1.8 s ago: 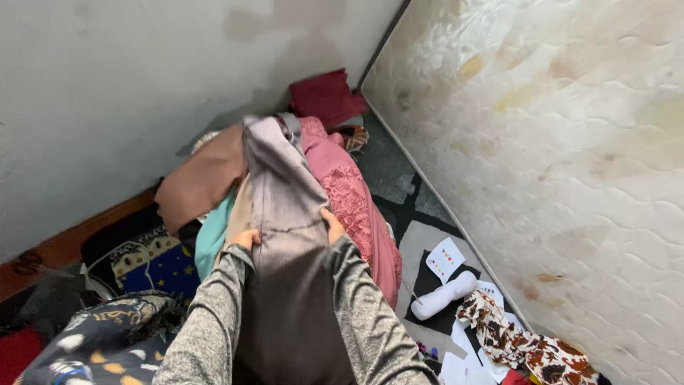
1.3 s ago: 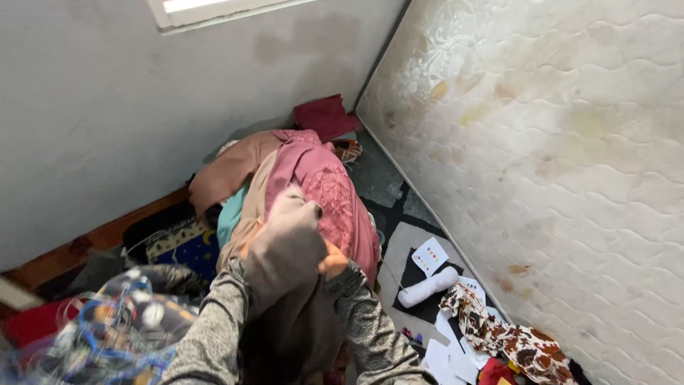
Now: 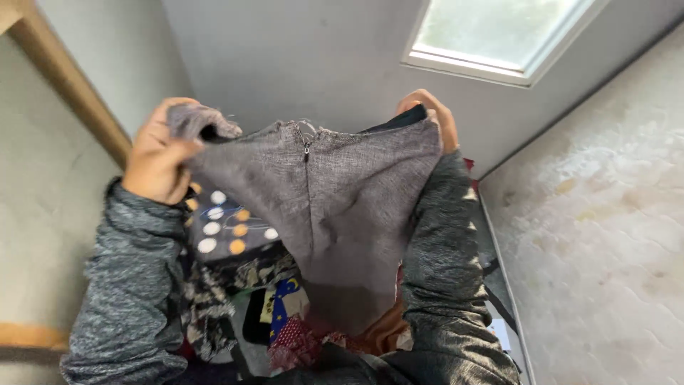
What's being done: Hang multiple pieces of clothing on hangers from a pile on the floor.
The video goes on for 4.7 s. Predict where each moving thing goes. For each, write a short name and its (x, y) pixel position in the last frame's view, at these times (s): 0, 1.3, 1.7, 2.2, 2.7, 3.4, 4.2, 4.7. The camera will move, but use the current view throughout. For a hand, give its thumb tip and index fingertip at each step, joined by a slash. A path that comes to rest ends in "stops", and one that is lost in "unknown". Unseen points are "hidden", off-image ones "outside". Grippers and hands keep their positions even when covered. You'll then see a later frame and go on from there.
gray sleeveless dress: (331, 203) (236, 276) (226, 261) (205, 214) (195, 206) (187, 208) (177, 208) (179, 204)
silver wire hanger: hidden hidden hidden hidden hidden (230, 163) (256, 87) (273, 102)
left hand: (206, 150)/(202, 105) (165, 243)/(170, 242) (141, 245)/(134, 246) (162, 207)/(153, 189) (154, 204)/(143, 185) (144, 211)/(129, 188) (135, 194)/(111, 163) (143, 176)/(99, 137)
right hand: (411, 104)/(403, 112) (273, 214)/(251, 210) (273, 217)/(267, 216) (274, 177)/(274, 180) (280, 179)/(284, 178) (204, 136)/(206, 134) (201, 92)/(197, 90) (300, 66)/(293, 75)

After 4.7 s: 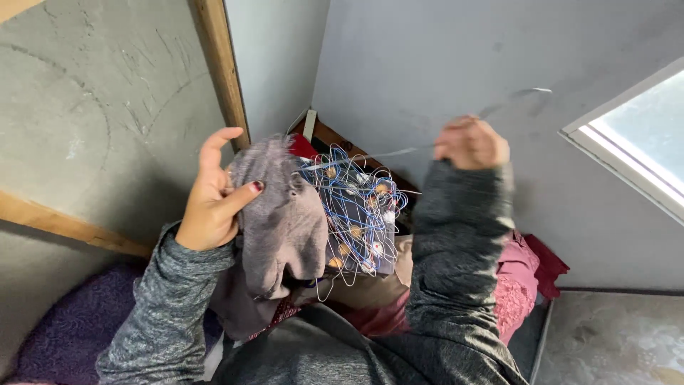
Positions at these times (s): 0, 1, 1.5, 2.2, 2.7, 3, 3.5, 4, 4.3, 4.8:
gray sleeveless dress: (278, 230) (241, 233) (245, 168) (200, 152) (232, 178) (223, 184) (217, 229) (180, 275) (84, 338) outside
silver wire hanger: (417, 150) (287, 130) (287, 60) (227, 93) (264, 76) (268, 76) (259, 119) (163, 100) (75, 113) outside
left hand: (259, 187)/(240, 128) (261, 169)/(253, 123) (264, 235)/(243, 211) (285, 151)/(265, 124) (262, 242)/(258, 232) (269, 329)/(287, 292) (237, 253)/(236, 217) (76, 234)/(58, 194) outside unknown
right hand: (471, 126)/(457, 132) (368, 93)/(347, 116) outside/(321, 6) (263, 34)/(247, 53) outside/(290, 17) outside/(285, 8) (293, 10)/(278, 13) (237, 54)/outside (205, 96)/outside (54, 44)/(117, 44)

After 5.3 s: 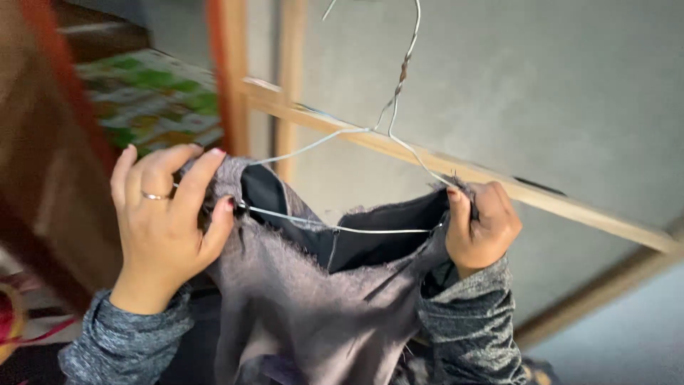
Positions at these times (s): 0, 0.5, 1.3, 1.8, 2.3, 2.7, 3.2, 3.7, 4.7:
gray sleeveless dress: (315, 310) (133, 247) outside outside outside outside outside outside outside
silver wire hanger: (358, 171) (111, 138) outside outside outside outside outside outside outside
left hand: (226, 198)/(215, 156) outside outside outside outside outside outside outside outside
right hand: (457, 186)/(463, 188) (236, 137)/(245, 132) outside outside outside outside outside outside outside

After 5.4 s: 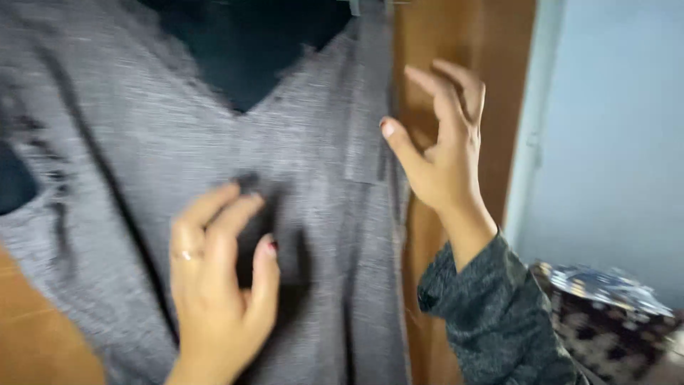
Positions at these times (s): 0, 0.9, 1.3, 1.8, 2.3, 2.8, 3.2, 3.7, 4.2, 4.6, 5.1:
left hand: (266, 240)/(253, 203) outside outside outside outside outside outside outside outside outside outside
right hand: (386, 125)/(410, 74) outside outside outside outside outside outside outside outside outside outside

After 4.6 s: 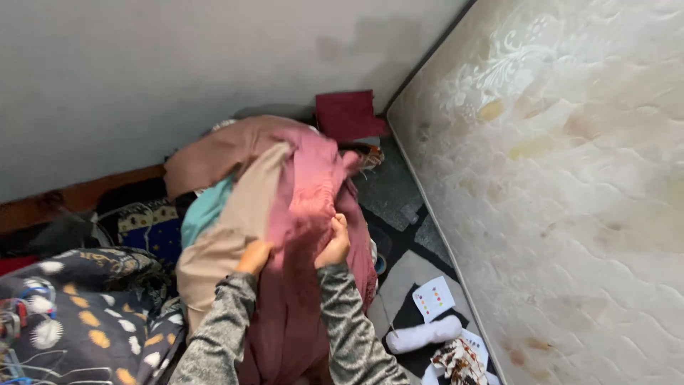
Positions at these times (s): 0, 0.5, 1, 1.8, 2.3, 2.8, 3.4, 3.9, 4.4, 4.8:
pink lace-trimmed dress: (299, 246) (263, 291) (173, 364) outside outside outside outside outside outside outside
left hand: (274, 241)/(272, 247) (236, 256)/(249, 248) outside outside outside outside outside outside unknown
right hand: (336, 219)/(334, 215) outside (168, 325)/(174, 316) outside outside outside outside outside unknown

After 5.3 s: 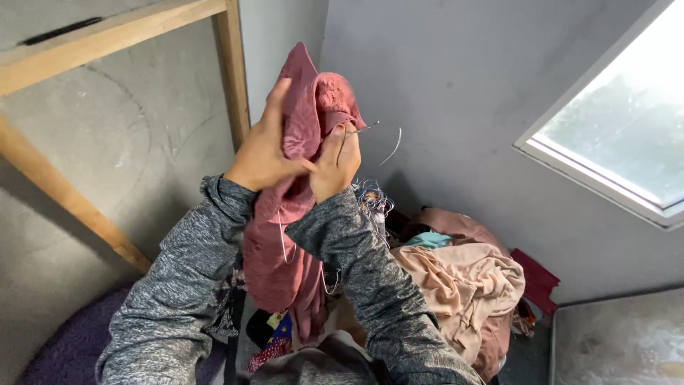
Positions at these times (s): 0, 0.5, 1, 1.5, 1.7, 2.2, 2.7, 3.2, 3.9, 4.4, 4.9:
pink lace-trimmed dress: (291, 209) (282, 213) (273, 226) (270, 228) (266, 227) (262, 244) (106, 378) outside hidden hidden hidden
white wire hanger: (310, 150) (316, 134) (308, 135) (289, 131) (278, 124) (226, 115) outside hidden hidden hidden hidden
left hand: (307, 147)/(278, 87) (250, 168)/(242, 147) (234, 172)/(236, 151) (227, 140)/(215, 118) (241, 150)/(229, 113) (156, 124)/(152, 110) unknown
right hand: (341, 127)/(331, 121) (344, 101)/(338, 89) (358, 75)/(354, 64) (295, 88)/(294, 72) (281, 75)/(281, 66) (329, 101)/(338, 63) (210, 104)/(232, 123) outside unknown

